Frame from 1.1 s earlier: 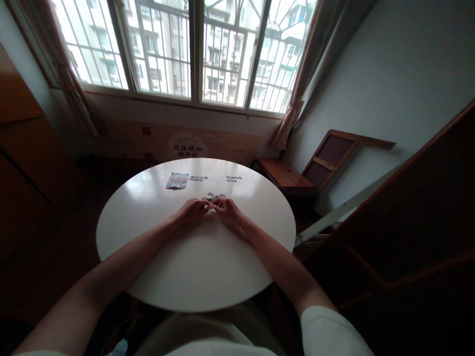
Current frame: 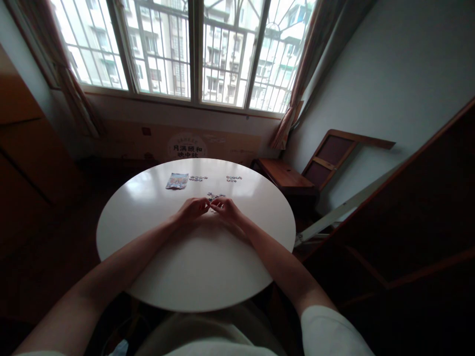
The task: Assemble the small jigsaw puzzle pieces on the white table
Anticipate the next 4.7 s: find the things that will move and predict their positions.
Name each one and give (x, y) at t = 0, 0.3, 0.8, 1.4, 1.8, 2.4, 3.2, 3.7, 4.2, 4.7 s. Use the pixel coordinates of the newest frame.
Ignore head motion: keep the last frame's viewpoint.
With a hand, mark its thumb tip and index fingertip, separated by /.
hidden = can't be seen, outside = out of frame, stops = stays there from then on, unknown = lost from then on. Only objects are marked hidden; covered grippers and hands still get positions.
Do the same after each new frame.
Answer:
small jigsaw piece: (208, 203) (208, 203) (210, 202) (210, 202) (210, 201) (202, 195) (193, 197) (199, 195) (204, 186) (206, 182)
left hand: (209, 207)/(209, 208) (210, 207)/(209, 208) (211, 205)/(211, 203) (211, 205)/(210, 203) (211, 206)/(210, 204) (202, 198)/(202, 195) (194, 199)/(195, 199) (199, 198)/(198, 197) (204, 191)/(207, 190) (208, 190)/(207, 185)
right hand: (210, 206)/(210, 207) (210, 206)/(210, 207) (212, 205)/(211, 204) (215, 204)/(211, 202) (213, 203)/(211, 201) (215, 201)/(213, 199) (215, 202)/(212, 202) (213, 203)/(210, 200) (213, 203)/(210, 196) (212, 203)/(209, 196)

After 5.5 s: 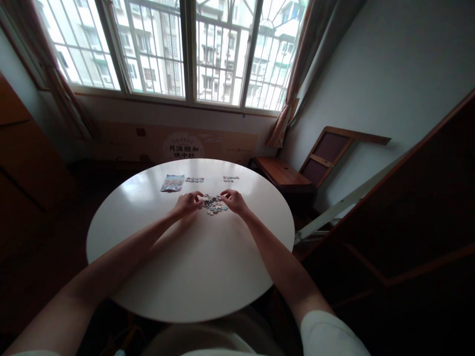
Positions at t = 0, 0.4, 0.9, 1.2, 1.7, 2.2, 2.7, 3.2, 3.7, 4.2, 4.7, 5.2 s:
left hand: (203, 201)/(203, 198) (198, 203)/(194, 208) (201, 207)/(195, 213) (201, 207)/(195, 213) (208, 211)/(206, 215) (210, 214)/(211, 209) (209, 211)/(209, 208) (209, 212)/(209, 210) (209, 211)/(210, 207) (210, 211)/(210, 208) (210, 213)/(209, 211) (211, 215)/(209, 212)
right hand: (222, 198)/(220, 196) (222, 208)/(221, 204) (226, 211)/(225, 208) (227, 211)/(226, 209) (211, 206)/(211, 205) (210, 210)/(210, 208) (210, 208)/(212, 207) (212, 210)/(211, 210) (213, 208)/(212, 208) (212, 209)/(212, 209) (213, 212)/(213, 212) (213, 213)/(213, 212)

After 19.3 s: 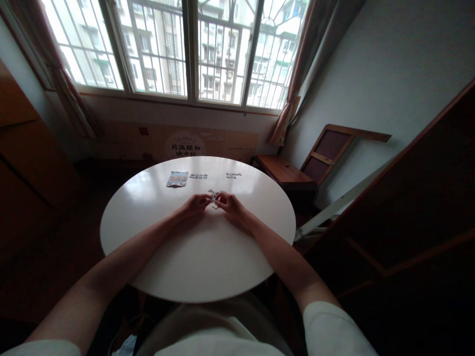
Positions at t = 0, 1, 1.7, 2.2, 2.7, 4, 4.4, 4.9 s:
small jigsaw piece: (211, 199) (211, 199) (206, 194) (193, 192) (195, 193) (191, 183) stops
left hand: (212, 201)/(213, 200) (212, 203)/(213, 202) (208, 196)/(207, 195) (192, 194)/(193, 191) (196, 196)/(196, 195) (198, 188)/(194, 187) (200, 186)/(194, 183) (200, 187)/(196, 176)

